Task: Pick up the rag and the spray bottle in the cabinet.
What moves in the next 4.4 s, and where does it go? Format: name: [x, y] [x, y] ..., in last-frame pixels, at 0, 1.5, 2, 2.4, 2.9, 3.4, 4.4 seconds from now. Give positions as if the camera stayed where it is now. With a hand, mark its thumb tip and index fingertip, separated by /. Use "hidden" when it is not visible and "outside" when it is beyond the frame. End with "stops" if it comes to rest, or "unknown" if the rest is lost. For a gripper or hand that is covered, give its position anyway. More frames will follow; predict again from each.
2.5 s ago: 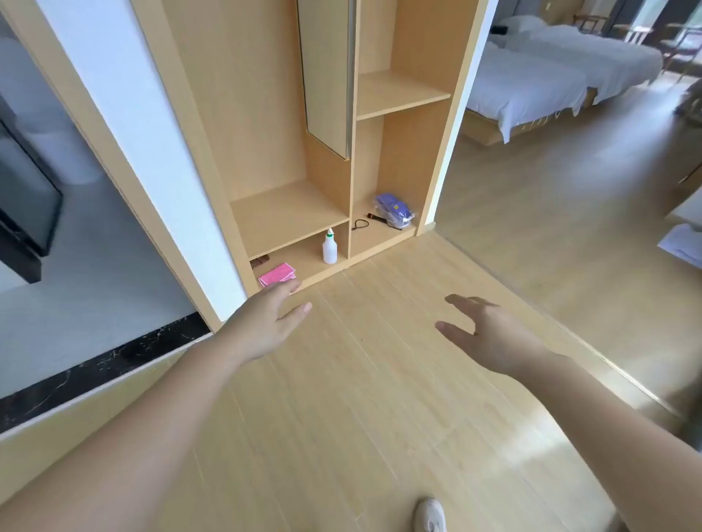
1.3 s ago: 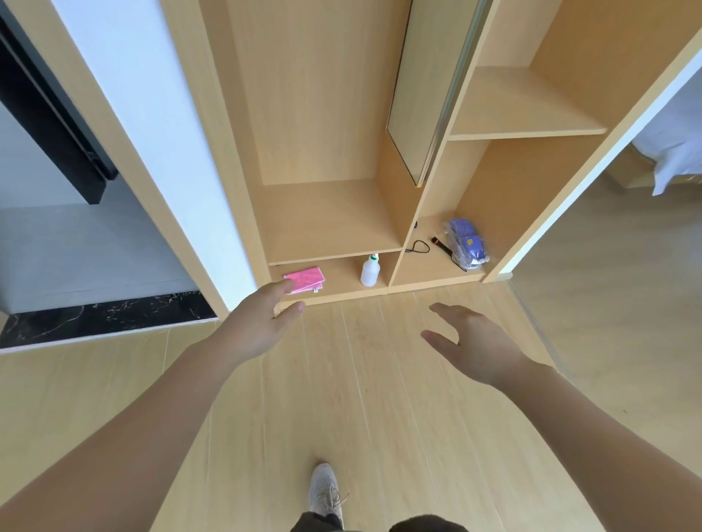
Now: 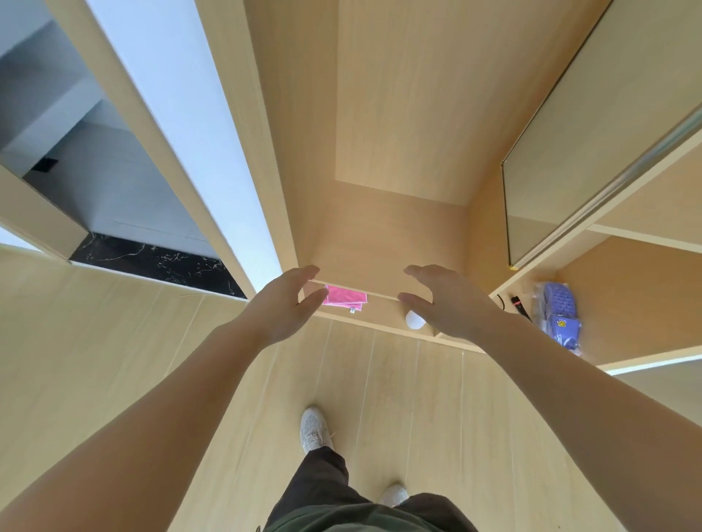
pink rag: [344, 297] [344, 297] [344, 297] [344, 297] [348, 297] [358, 318] hidden
left hand: [322, 288]/[316, 266] [350, 282]/[348, 267] [352, 295]/[351, 288] [337, 302]/[339, 296] [323, 322]/[328, 312] [361, 314]/[371, 300] [379, 315]/[379, 317]
right hand: [403, 290]/[404, 263] [371, 286]/[369, 271] [361, 305]/[359, 293] [350, 316]/[347, 303] [348, 308]/[343, 300] [363, 316]/[358, 315] [428, 306]/[432, 306]

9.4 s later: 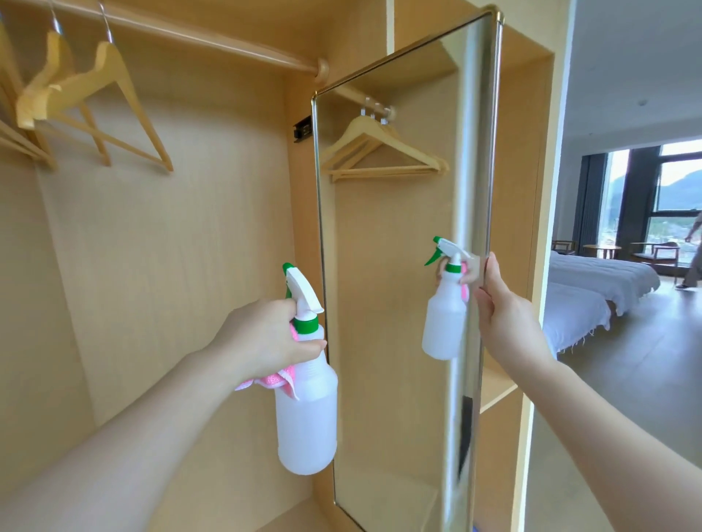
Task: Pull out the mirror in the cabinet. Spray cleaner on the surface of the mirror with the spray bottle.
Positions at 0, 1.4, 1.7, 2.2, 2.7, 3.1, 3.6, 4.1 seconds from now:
pink rag: [276, 380] [386, 376] [394, 362] [327, 301] [329, 287] [343, 311] [357, 368] [374, 464]
white spray bottle with green nozzle: [306, 389] [418, 384] [439, 370] [455, 293] [470, 301] [497, 316] [504, 387] [514, 450]
metal-framed mirror: [400, 296] [349, 308] stops
left hand: [322, 338]/[301, 335] [423, 334]/[395, 333] [428, 323]/[411, 319] [357, 271]/[344, 264] [353, 255]/[344, 254] [363, 276]/[358, 281] [379, 334]/[374, 334] [387, 413]/[384, 420]
right hand: [480, 291]/[488, 251] [435, 290]/[424, 264] [405, 283]/[383, 275] [420, 185]/[440, 213] [440, 196]/[450, 205] [478, 227]/[482, 236] [464, 308]/[464, 314] [460, 361]/[472, 370]

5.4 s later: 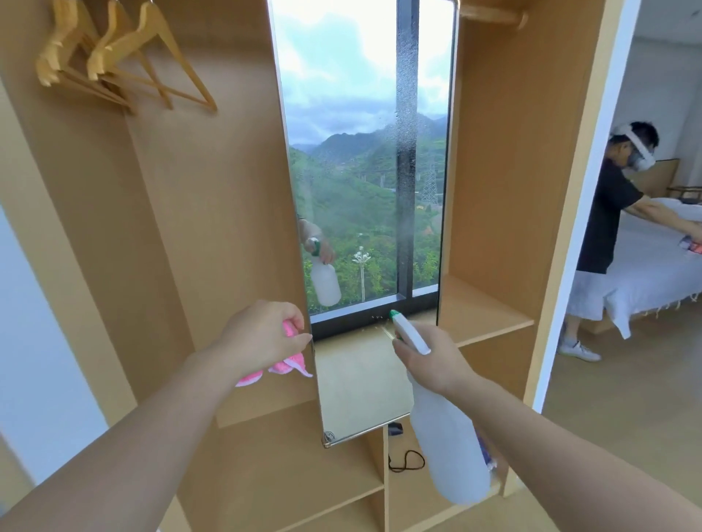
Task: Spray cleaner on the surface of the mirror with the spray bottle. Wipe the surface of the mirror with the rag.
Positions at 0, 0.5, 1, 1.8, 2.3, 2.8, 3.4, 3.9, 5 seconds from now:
pink rag: [283, 363] [284, 378] [313, 377] [288, 424] [299, 427] [326, 415] [391, 387] [444, 296] [456, 243]
white spray bottle with green nozzle: [444, 422] [411, 454] [465, 436] outside outside outside [517, 393] [490, 298] [485, 284]
left hand: [306, 335]/[299, 337] [305, 351]/[298, 353] [332, 353]/[326, 354] [307, 399]/[302, 399] [318, 403]/[313, 404] [346, 394]/[341, 393] [412, 370]/[405, 367] [454, 283]/[445, 281] [467, 221]/[453, 228]
right hand: [398, 341]/[413, 351] [374, 368]/[385, 378] [437, 361]/[443, 371] [382, 455]/[387, 459] [410, 458]/[416, 467] [442, 453]/[450, 461] [501, 326]/[526, 336] [485, 262]/[490, 261] [475, 250]/[479, 235]

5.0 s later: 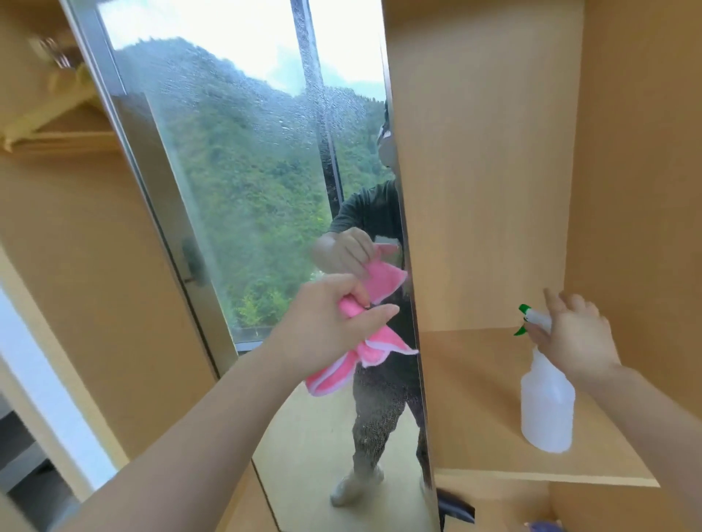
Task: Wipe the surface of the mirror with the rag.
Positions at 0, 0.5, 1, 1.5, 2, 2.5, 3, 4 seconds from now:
pink rag: [356, 349] [187, 337] [95, 346] [92, 380] [154, 335] [119, 273] [104, 183] [102, 75]
white spray bottle with green nozzle: [546, 389] [512, 357] stops
left hand: [393, 307]/[366, 316] [228, 263]/[218, 278] [102, 332]/[98, 313] [97, 250]/[111, 266] [99, 250]/[107, 265] [85, 226]/[75, 228] [14, 106]/[37, 103] outside
right hand: [529, 324]/[548, 294] [203, 318]/[203, 281] [125, 319]/[97, 310] [90, 300]/[101, 280] [182, 298]/[191, 302] [144, 235]/[115, 223] [89, 181]/[134, 93] [88, 85]/outside

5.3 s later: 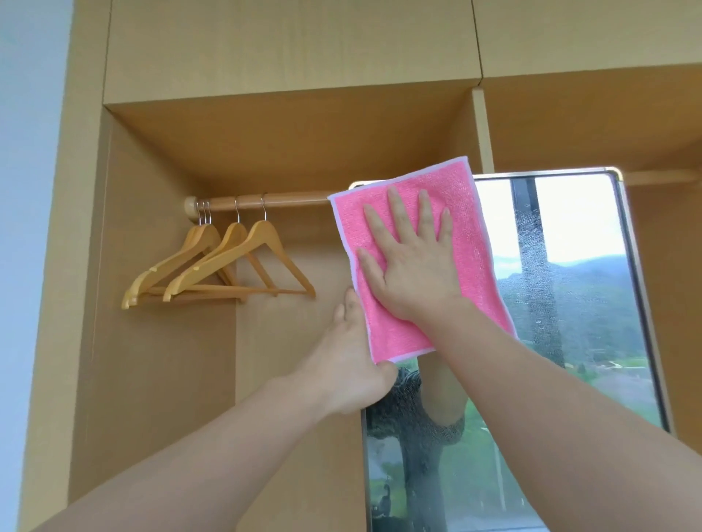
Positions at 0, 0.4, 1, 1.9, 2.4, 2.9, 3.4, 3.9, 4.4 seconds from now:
pink rag: [419, 261] [489, 265] [587, 267] [430, 383] [531, 382] [610, 395] [556, 468] [434, 493] [617, 509]
left hand: [387, 364]/[365, 279] [387, 355]/[361, 305] [364, 382]/[361, 306] [362, 489]/[394, 472] [352, 493]/[376, 464] outside outside outside outside
right hand: [363, 246]/[370, 202] [441, 242]/[452, 201] [543, 243]/[564, 208] [370, 387]/[375, 338] [466, 375]/[471, 326] [553, 375]/[580, 332] [496, 446]/[510, 399] [386, 499]/[383, 447] [558, 490]/[575, 438]

